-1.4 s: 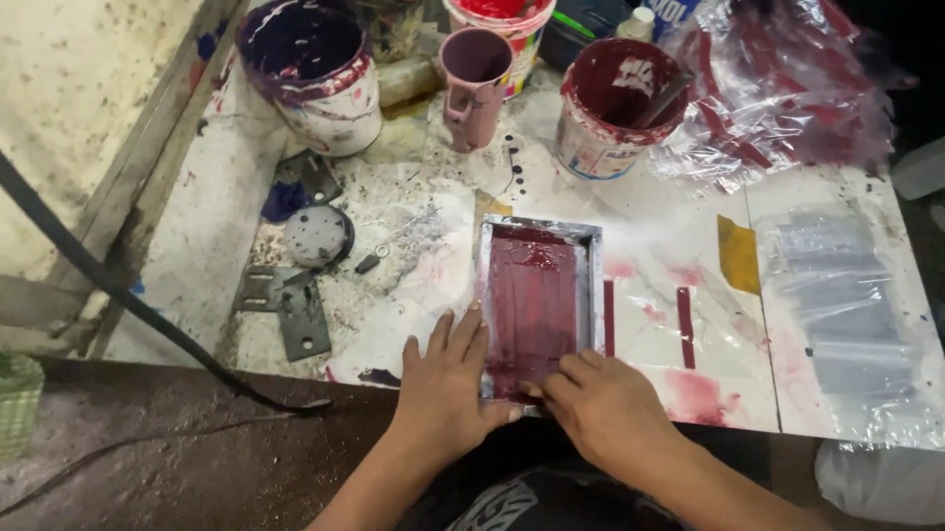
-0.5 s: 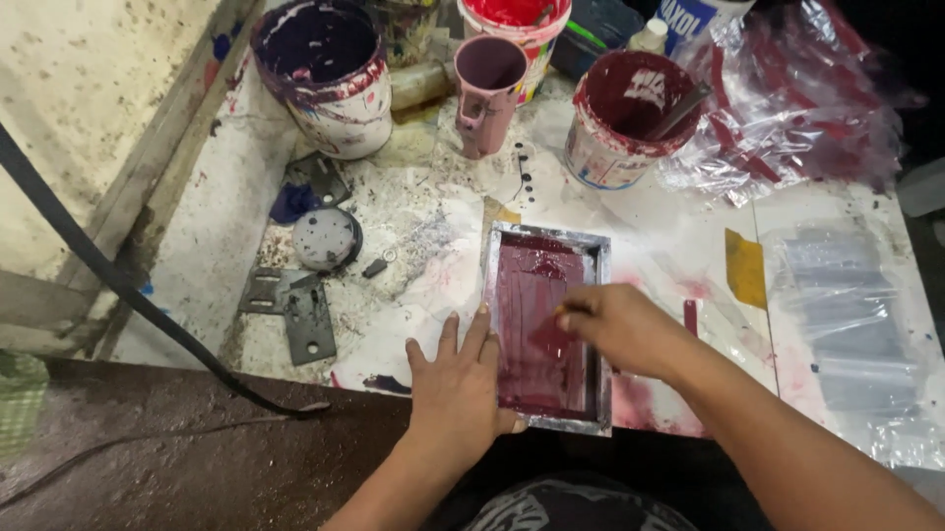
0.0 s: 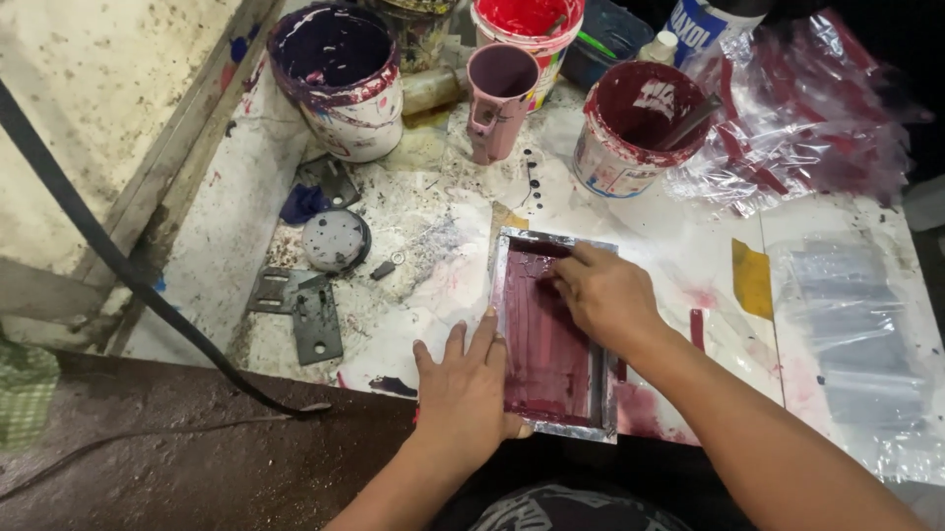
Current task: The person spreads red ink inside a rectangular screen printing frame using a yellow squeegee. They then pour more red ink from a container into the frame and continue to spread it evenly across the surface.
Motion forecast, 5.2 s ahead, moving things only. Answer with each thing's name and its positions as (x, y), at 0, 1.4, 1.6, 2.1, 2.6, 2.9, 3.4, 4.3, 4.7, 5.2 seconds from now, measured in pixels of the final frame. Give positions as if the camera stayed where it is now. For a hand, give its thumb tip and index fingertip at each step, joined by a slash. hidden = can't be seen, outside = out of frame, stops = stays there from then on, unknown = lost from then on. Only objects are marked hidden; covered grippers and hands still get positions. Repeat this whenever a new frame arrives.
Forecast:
yellow squeegee: (555, 274) (549, 390) (553, 404) (563, 313) (550, 272) (554, 263) (537, 404) (537, 409) (546, 269) (537, 410)
right hand: (559, 275)/(557, 267) (569, 375)/(576, 393) (571, 402)/(575, 411) (567, 308)/(560, 310) (558, 274)/(557, 270) (559, 263)/(556, 258) (558, 417)/(553, 403) (553, 427)/(549, 416) (550, 274)/(546, 272) (550, 419)/(545, 405)

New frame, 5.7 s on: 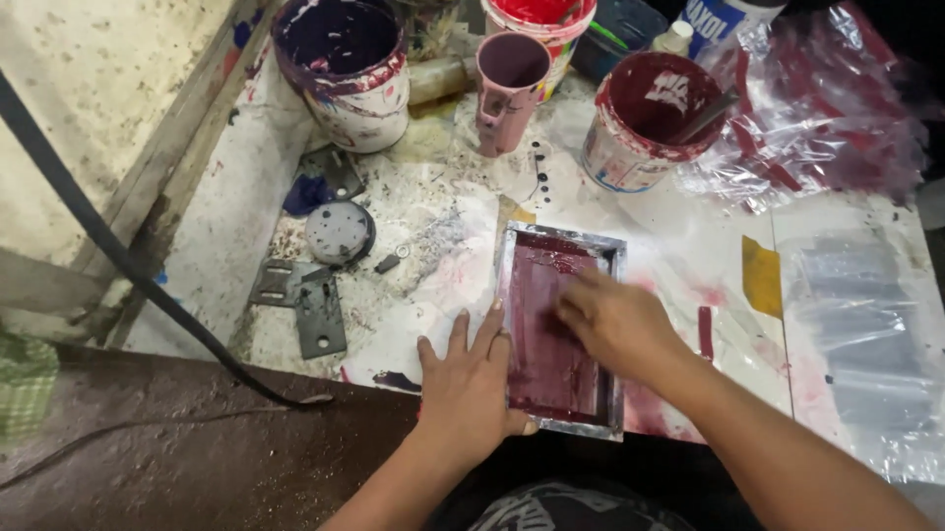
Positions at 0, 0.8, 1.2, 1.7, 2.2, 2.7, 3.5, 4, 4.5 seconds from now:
yellow squeegee: (561, 311) (547, 405) (550, 254) (548, 403) (561, 259) (552, 385) (558, 419) stops
left hand: (534, 431)/(502, 347) (535, 428)/(504, 339) (534, 429)/(501, 340) (536, 428)/(500, 342) (535, 429)/(501, 342) (533, 427)/(501, 338) (528, 387)/(503, 340) (498, 344)/(473, 331) (496, 344)/(479, 350)
right hand: (561, 309)/(569, 315) (553, 406)/(567, 412) (560, 256)/(559, 252) (568, 425)/(574, 425) (569, 264)/(567, 259) (572, 404)/(559, 378) (583, 464)/(590, 418) (782, 408)/(790, 386) (771, 405)/(775, 387)

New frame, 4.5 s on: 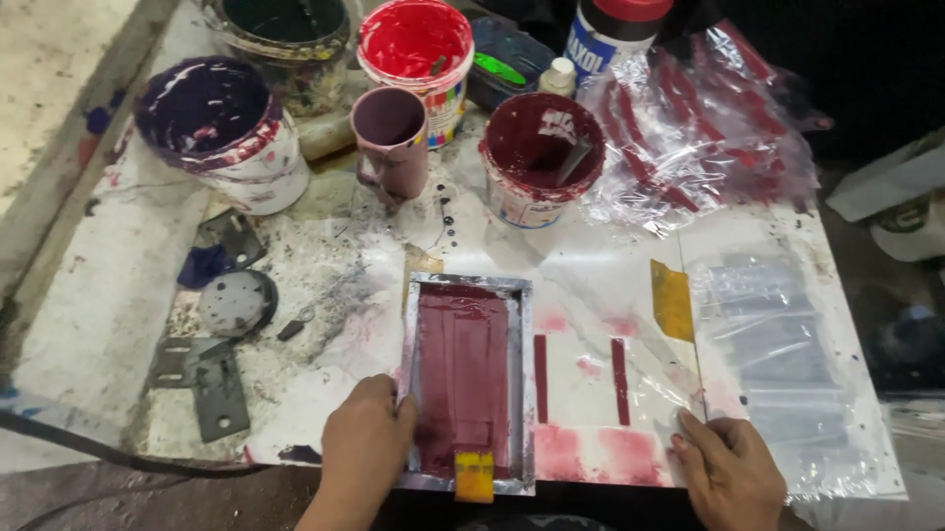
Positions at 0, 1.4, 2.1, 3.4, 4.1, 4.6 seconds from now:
rectangular screen printing frame: (468, 381) (294, 319) (280, 301) stops
clear plastic sheet with red stripes: (546, 379) (546, 379) (540, 365) (699, 92) (680, 108) (680, 108)
blank clear plastic sheet: hidden hidden hidden hidden (801, 349) (773, 357)
left hand: (406, 400)/(392, 407) (251, 333)/(225, 339) (421, 340)/(425, 342) (600, 49)/(605, 48) (736, 220)/(751, 213) (690, 317)/(713, 325)
right hand: (687, 435)/(689, 415) (676, 440)/(691, 440) (674, 394)/(670, 379) (827, 69)/(822, 65) (841, 335)/(839, 329) (788, 401)/(784, 392)

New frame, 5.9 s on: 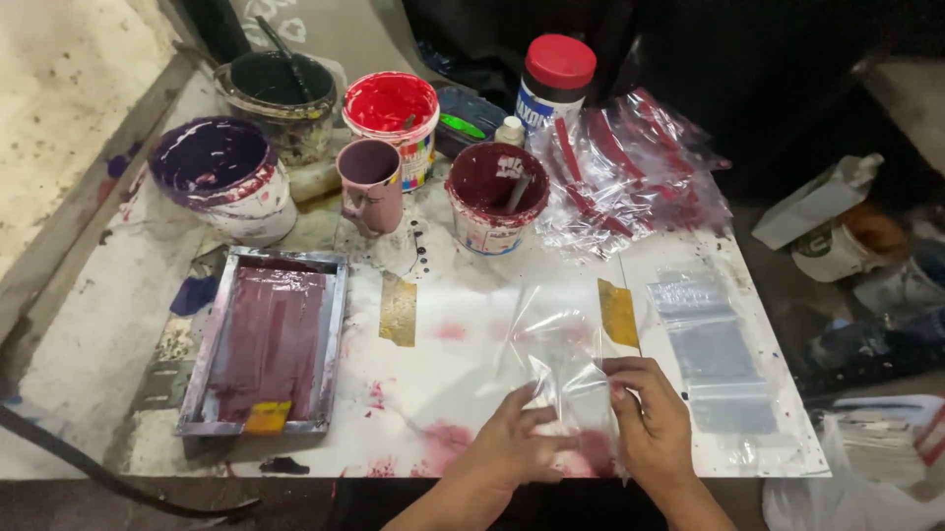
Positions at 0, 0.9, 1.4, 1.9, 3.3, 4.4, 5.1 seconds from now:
blank clear plastic sheet: (565, 369) (755, 328) (727, 352) (725, 348) (732, 270) (527, 385) (516, 378)
left hand: (551, 434)/(540, 383) (746, 248)/(748, 264) (777, 322)/(727, 313) (707, 311)/(703, 315) (721, 166)/(721, 168) (414, 356)/(403, 347) (397, 347)/(390, 344)
right hand: (619, 387)/(608, 386) (762, 386)/(763, 379) (720, 400)/(733, 375) (723, 393)/(736, 364) (729, 353)/(732, 347) (638, 366)/(639, 352) (632, 369)/(638, 354)

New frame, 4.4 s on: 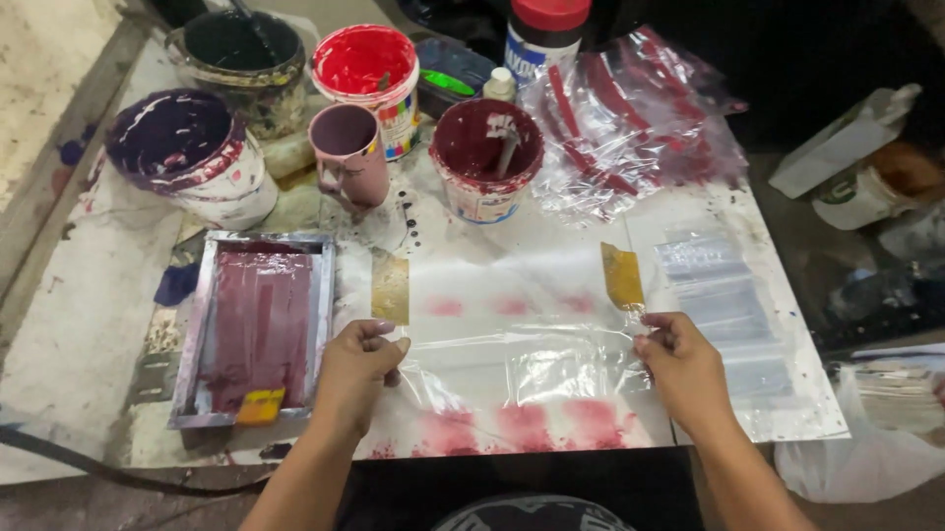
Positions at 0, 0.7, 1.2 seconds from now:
left hand: (405, 341)/(394, 332) (388, 331)/(381, 329) (394, 333)/(371, 318)

